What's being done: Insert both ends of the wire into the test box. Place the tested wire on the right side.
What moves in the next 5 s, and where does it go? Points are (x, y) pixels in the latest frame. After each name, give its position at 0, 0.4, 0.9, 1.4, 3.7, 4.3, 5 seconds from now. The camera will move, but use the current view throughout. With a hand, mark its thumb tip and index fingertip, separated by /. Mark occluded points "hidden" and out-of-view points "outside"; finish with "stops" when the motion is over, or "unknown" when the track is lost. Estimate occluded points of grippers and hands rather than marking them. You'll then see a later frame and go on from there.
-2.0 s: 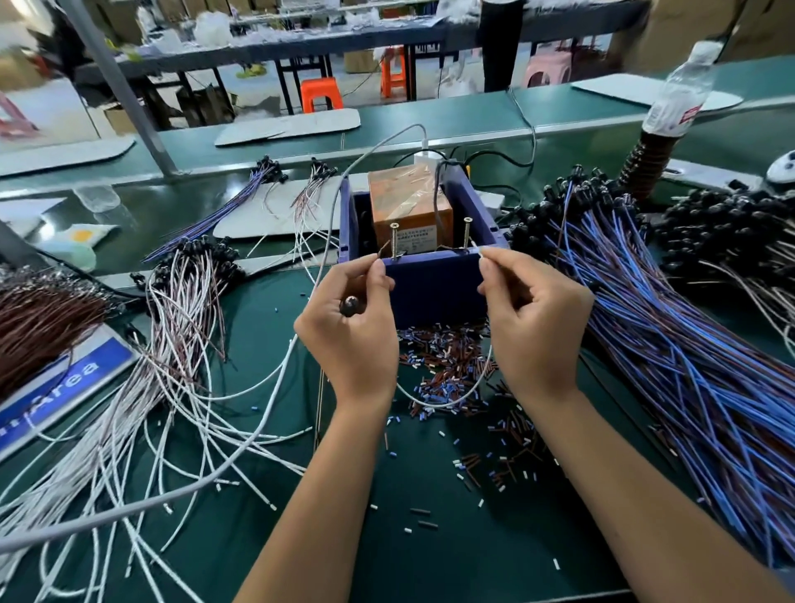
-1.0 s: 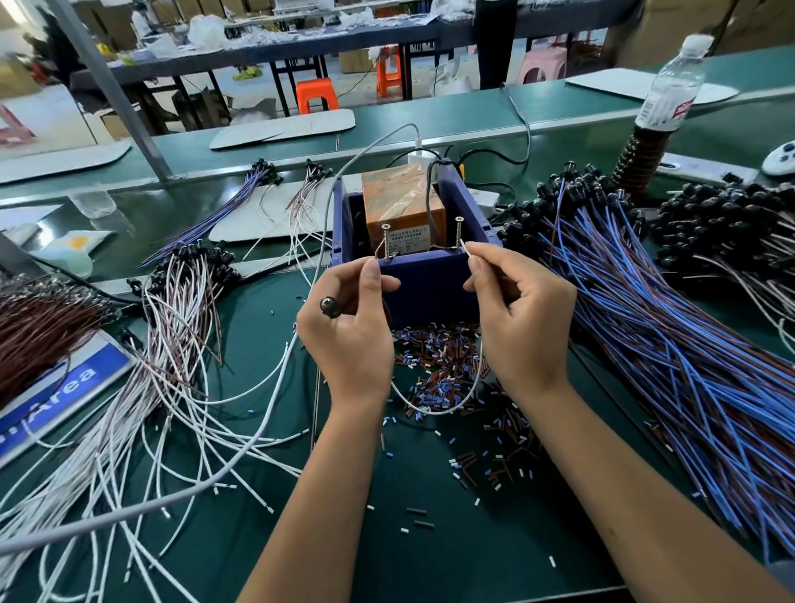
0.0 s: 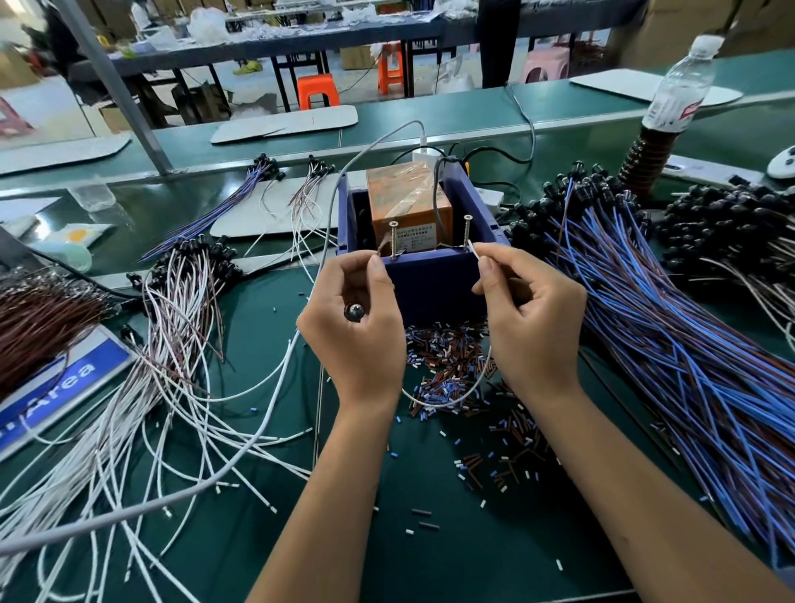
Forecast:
white wire with black bulb socket: (430, 405) (430, 402) (432, 399) (423, 391) (273, 153) hidden hidden
left hand: (369, 260)/(382, 266) (373, 259)/(384, 259) (383, 265)/(392, 270) (365, 261)/(376, 269) (257, 176)/(267, 175) (167, 288)/(152, 282) (179, 258)/(197, 242)
right hand: (492, 255)/(478, 244) (493, 255)/(479, 241) (496, 254)/(481, 243) (513, 248)/(498, 237) (268, 99)/(256, 112) (256, 222)/(273, 231) (189, 253)/(189, 259)

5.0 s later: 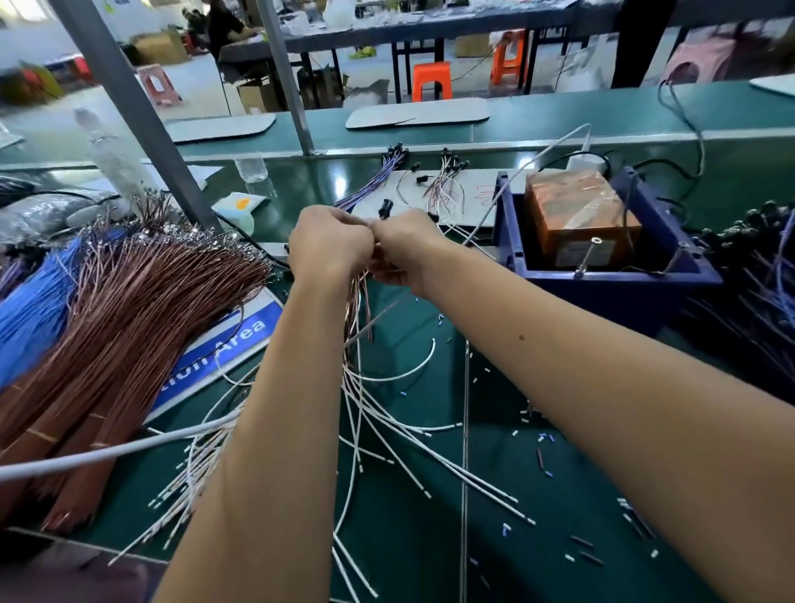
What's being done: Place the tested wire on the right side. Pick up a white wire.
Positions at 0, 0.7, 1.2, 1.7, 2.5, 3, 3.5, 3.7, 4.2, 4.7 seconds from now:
white wire with black bulb socket: (361, 292) (361, 262) hidden hidden (612, 349) (633, 323) (646, 353) (621, 350) (568, 494) (552, 477)
left hand: (365, 243)/(378, 229) (365, 143)/(355, 151) unknown

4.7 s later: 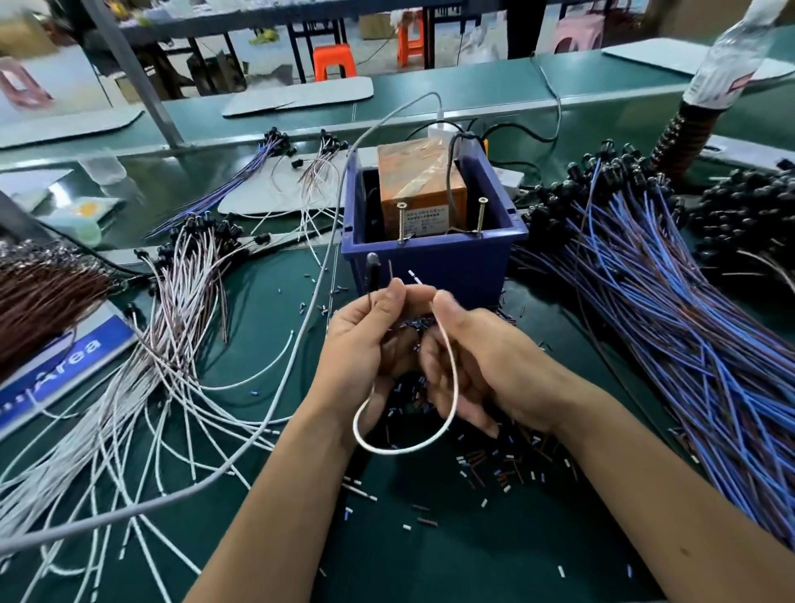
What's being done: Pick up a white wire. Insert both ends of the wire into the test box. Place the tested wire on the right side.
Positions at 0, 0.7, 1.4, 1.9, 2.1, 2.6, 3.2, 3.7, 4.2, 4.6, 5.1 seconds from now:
white wire with black bulb socket: (379, 451) (398, 464) (422, 451) (419, 403) (425, 399) (443, 382) (440, 393) (523, 364) outside outside outside
left hand: (403, 285)/(436, 301) (424, 302)/(446, 312) (388, 273)/(408, 276) (331, 283)/(365, 314) (343, 267)/(344, 259) (376, 253)/(382, 249) (382, 256)/(396, 255) (460, 168)/(471, 159) outside outside outside
right hand: (435, 288)/(430, 374) (459, 281)/(446, 294) (412, 331)/(415, 334) (490, 263)/(489, 276) (506, 256)/(498, 267) (536, 252)/(524, 260) (524, 259)/(514, 267) (635, 237)/(622, 243) outside outside outside

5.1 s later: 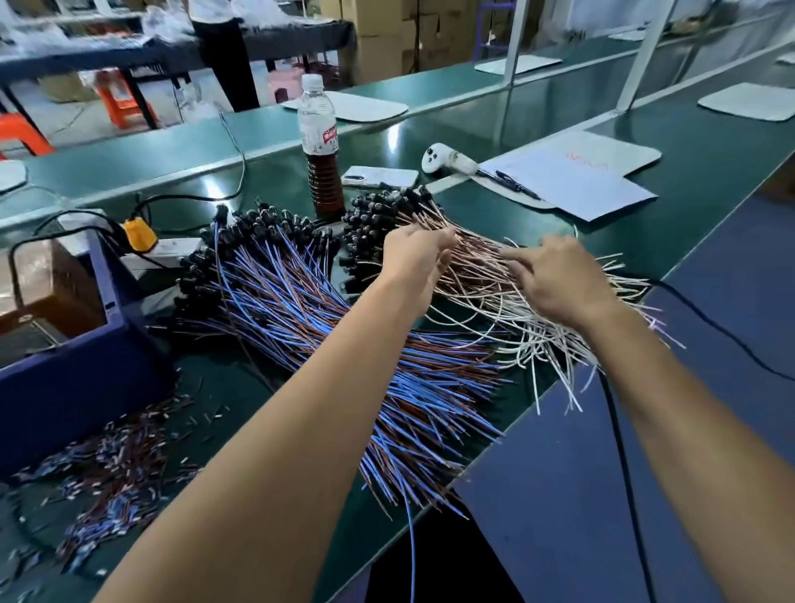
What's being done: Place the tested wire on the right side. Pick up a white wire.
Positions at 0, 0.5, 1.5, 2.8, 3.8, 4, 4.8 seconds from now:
white wire with black bulb socket: hidden hidden hidden outside (49, 439) (49, 443) (21, 422)
left hand: (452, 247)/(450, 240) (354, 280)/(373, 274) outside outside (45, 450)/(42, 455) (54, 456)/(43, 460) outside/(1, 469)
right hand: (507, 259)/(501, 255) (391, 254)/(400, 238) outside outside (35, 434)/(67, 426) (53, 440)/(59, 434) (37, 380)/(39, 424)

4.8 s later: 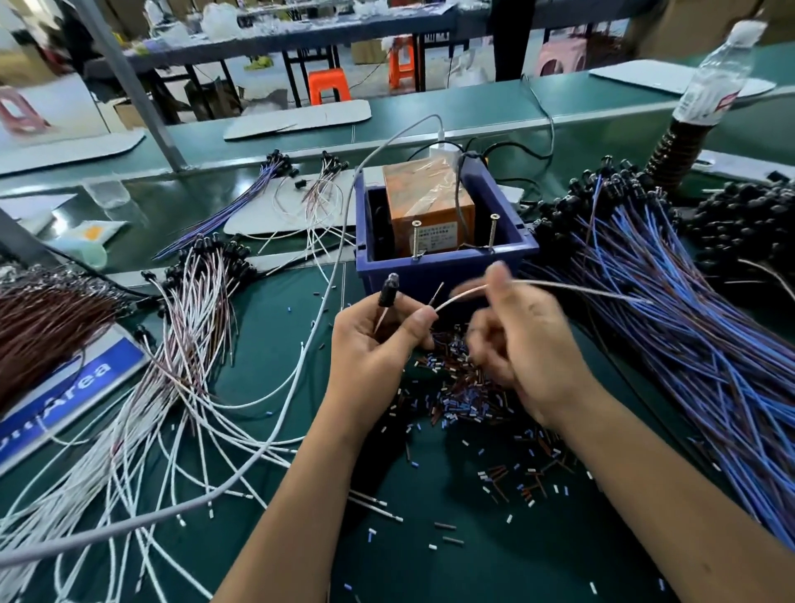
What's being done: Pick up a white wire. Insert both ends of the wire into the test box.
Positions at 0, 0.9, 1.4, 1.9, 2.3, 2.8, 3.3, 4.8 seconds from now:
white wire with black bulb socket: (457, 297) (450, 373) (456, 378) (444, 373) (427, 370) (439, 374) (444, 379) (453, 353)
left hand: (428, 312)/(427, 326) (443, 322)/(452, 325) (444, 327)/(447, 340) (428, 308)/(439, 320) (397, 282)/(406, 286) (373, 263)/(378, 270) (397, 269)/(406, 267) (389, 266)/(397, 257)
right hand: (497, 269)/(458, 304) (437, 328)/(439, 392) (474, 292)/(446, 291) (488, 283)/(474, 284) (476, 289)/(460, 303) (532, 284)/(506, 265) (527, 288)/(499, 275) (542, 226)/(526, 223)

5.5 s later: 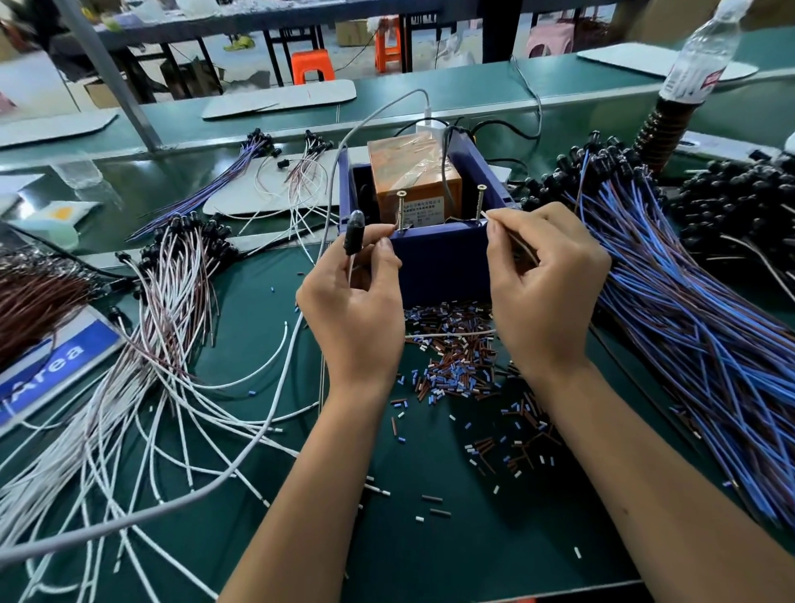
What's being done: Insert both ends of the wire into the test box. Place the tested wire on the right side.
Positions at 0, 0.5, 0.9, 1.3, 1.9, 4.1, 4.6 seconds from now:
white wire with black bulb socket: (441, 336) (442, 334) (442, 334) (447, 332) (447, 335) hidden (284, 170)
left hand: (379, 246)/(389, 234) (381, 236)/(390, 245) (374, 234)/(383, 248) (391, 235)/(397, 246) (383, 239)/(392, 250) unknown

